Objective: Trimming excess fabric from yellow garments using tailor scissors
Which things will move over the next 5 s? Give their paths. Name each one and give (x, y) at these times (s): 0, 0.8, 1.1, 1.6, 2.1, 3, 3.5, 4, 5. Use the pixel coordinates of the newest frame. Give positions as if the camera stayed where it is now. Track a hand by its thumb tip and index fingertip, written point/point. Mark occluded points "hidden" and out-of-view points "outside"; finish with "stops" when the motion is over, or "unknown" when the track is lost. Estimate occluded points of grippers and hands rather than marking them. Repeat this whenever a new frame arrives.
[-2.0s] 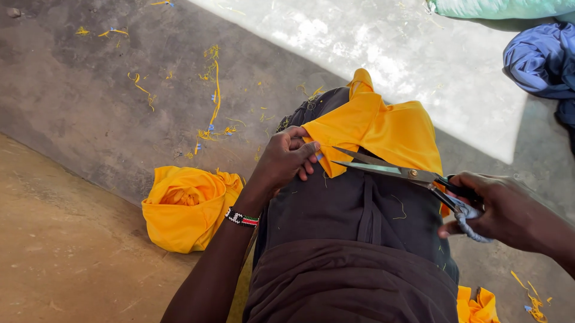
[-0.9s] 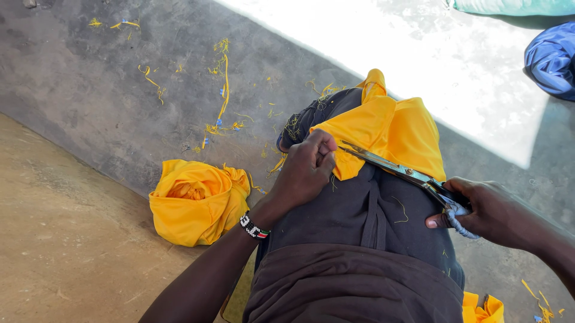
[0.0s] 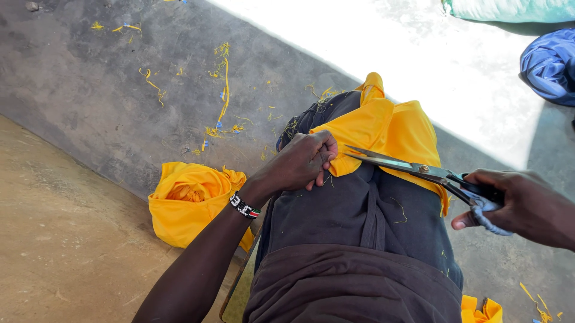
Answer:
tailor scissors: (423, 170) (415, 169) (412, 169) (438, 163) (431, 165) (411, 170) (391, 167) (393, 171) (381, 163)
left hand: (331, 157)/(329, 161) (330, 166)/(332, 164) (331, 164)/(332, 163) (300, 133)/(304, 131) (335, 152)/(343, 139) (329, 153)/(331, 152) (331, 153)/(332, 151) (328, 154)/(330, 154) (326, 157)/(328, 158)
right hand: (456, 233)/(465, 206) (464, 232)/(475, 197) (463, 233)/(470, 198) (473, 234)/(494, 197) (456, 217)/(478, 199) (434, 225)/(471, 200) (415, 219)/(446, 190) (436, 216)/(446, 184) (399, 207)/(434, 179)

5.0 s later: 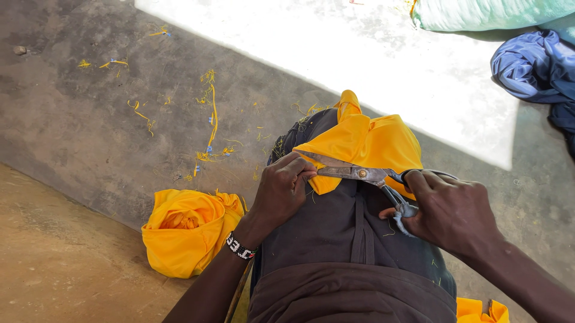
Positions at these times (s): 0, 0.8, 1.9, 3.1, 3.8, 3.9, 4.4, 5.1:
tailor scissors: (364, 174) (392, 173) (384, 173) (403, 180) (403, 180) (401, 183) (401, 186) (406, 181)
left hand: (308, 174)/(310, 174) (280, 156)/(261, 172) (322, 166)/(322, 161) (325, 163)/(324, 162) (312, 176)/(324, 167) (315, 173)/(321, 171) (314, 179)/(323, 169) (314, 166)/(315, 166)
right hand: (384, 216)/(416, 186) (403, 223)/(435, 206) (398, 221)/(421, 207) (427, 230)/(457, 213) (430, 234)/(458, 217) (423, 238)/(456, 220) (417, 235)/(451, 223) (424, 238)/(454, 225)

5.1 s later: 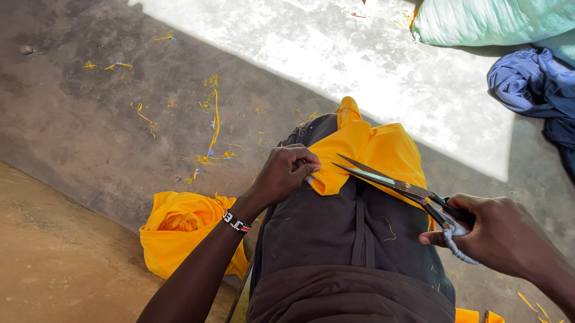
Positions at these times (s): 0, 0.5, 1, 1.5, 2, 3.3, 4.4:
tailor scissors: (406, 188) (385, 190) (373, 186) (395, 184) (354, 152) (379, 116) (365, 119)
yellow shirt with blue-striped cuffs: (369, 150) (370, 153) (369, 151) (366, 148) (366, 148) (359, 145) (356, 151)
left hand: (315, 170)/(317, 170) (316, 172)/(317, 170) (314, 169)/(318, 169) (288, 155)/(290, 156) (281, 155)/(281, 145) (329, 168)/(341, 158) (296, 151)/(292, 131)
right hand: (423, 244)/(453, 233) (406, 242)/(448, 232) (396, 238)/(432, 221) (412, 237)/(447, 217) (360, 208)/(384, 204) (359, 172)/(371, 169) (352, 170)/(362, 169)

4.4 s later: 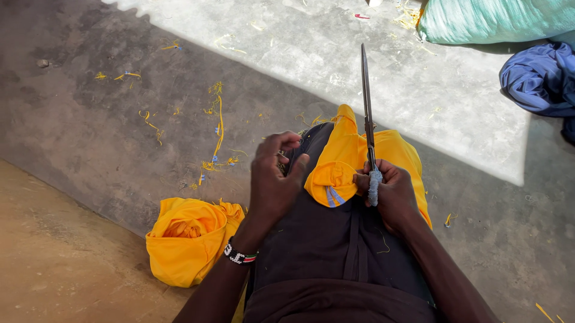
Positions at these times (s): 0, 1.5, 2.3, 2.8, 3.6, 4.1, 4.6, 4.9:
tailor scissors: (369, 127) (366, 140) (417, 198) (418, 174) (357, 149) (412, 203) (387, 197) (380, 193)
yellow shirt with blue-striped cuffs: (361, 159) (361, 165) (370, 165) (368, 174) (354, 157) (363, 158) stops
left hand: (299, 160)/(295, 140) (328, 168)/(333, 173) (336, 172)/(336, 173) (298, 156)/(300, 148) (336, 180)/(324, 152) (347, 182)/(335, 148) (352, 192)/(343, 153) (352, 193)/(344, 156)
right hand: (356, 178)/(367, 177) (375, 193)/(381, 187) (445, 258)/(466, 242) (435, 230)/(456, 221) (355, 209)/(363, 188) (414, 260)/(435, 247) (386, 260)/(411, 238) (379, 260)/(408, 242)

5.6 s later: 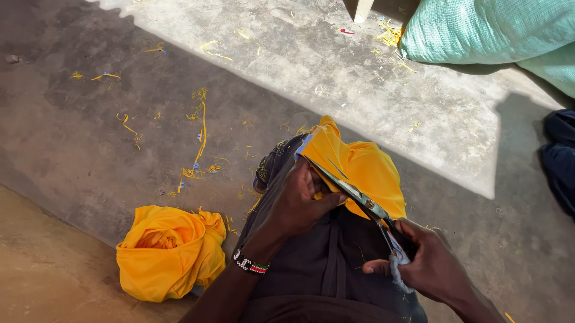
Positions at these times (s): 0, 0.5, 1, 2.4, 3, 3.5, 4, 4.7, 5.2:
tailor scissors: (369, 205) (370, 207) (371, 204) (381, 208) (376, 208) (389, 222) (385, 220) (383, 218) (429, 176)
yellow shirt with blue-striped cuffs: (354, 167) (355, 168) (356, 169) (360, 169) (360, 171) (362, 172) (366, 177) (367, 180) (382, 192)
left hand: (341, 202)/(335, 159) (337, 198)/(329, 165) (333, 193)/(328, 174) (341, 189)/(341, 170) (354, 210)/(343, 179) (355, 205)/(348, 179) (360, 216)/(346, 191) (359, 223)/(347, 195) (379, 268)/(390, 247)
right hand: (365, 270)/(392, 256) (367, 272)/(382, 246) (372, 266)/(381, 246) (381, 269)/(393, 253) (377, 272)/(387, 255) (385, 285)/(400, 266) (379, 286)/(396, 270) (387, 278)/(402, 269) (402, 226)/(408, 223)

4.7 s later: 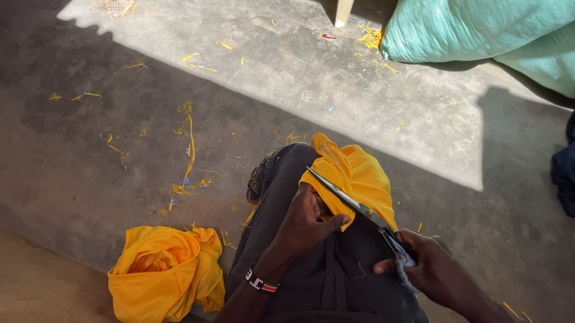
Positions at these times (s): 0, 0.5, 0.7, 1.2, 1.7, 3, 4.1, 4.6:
tailor scissors: (369, 214) (410, 169) (408, 183) (427, 220) (352, 284) (328, 314) hidden hidden
yellow shirt with blue-striped cuffs: (351, 178) (367, 188) (371, 195) (359, 202) (317, 193) (305, 190) (358, 133) (357, 132)
left hand: (346, 221)/(332, 194) (369, 264)/(378, 243) (342, 202)/(327, 160) (298, 214)/(300, 207) (208, 182)/(214, 166) (357, 202)/(346, 205) (376, 263)/(381, 259) (378, 242)/(376, 233)
right hand: (378, 273)/(393, 263) (390, 220)/(395, 216) (390, 241)/(397, 235) (415, 284)/(418, 264) outside/(397, 281) (387, 226)/(377, 216) (351, 204)/(344, 200) (377, 219)/(370, 214)

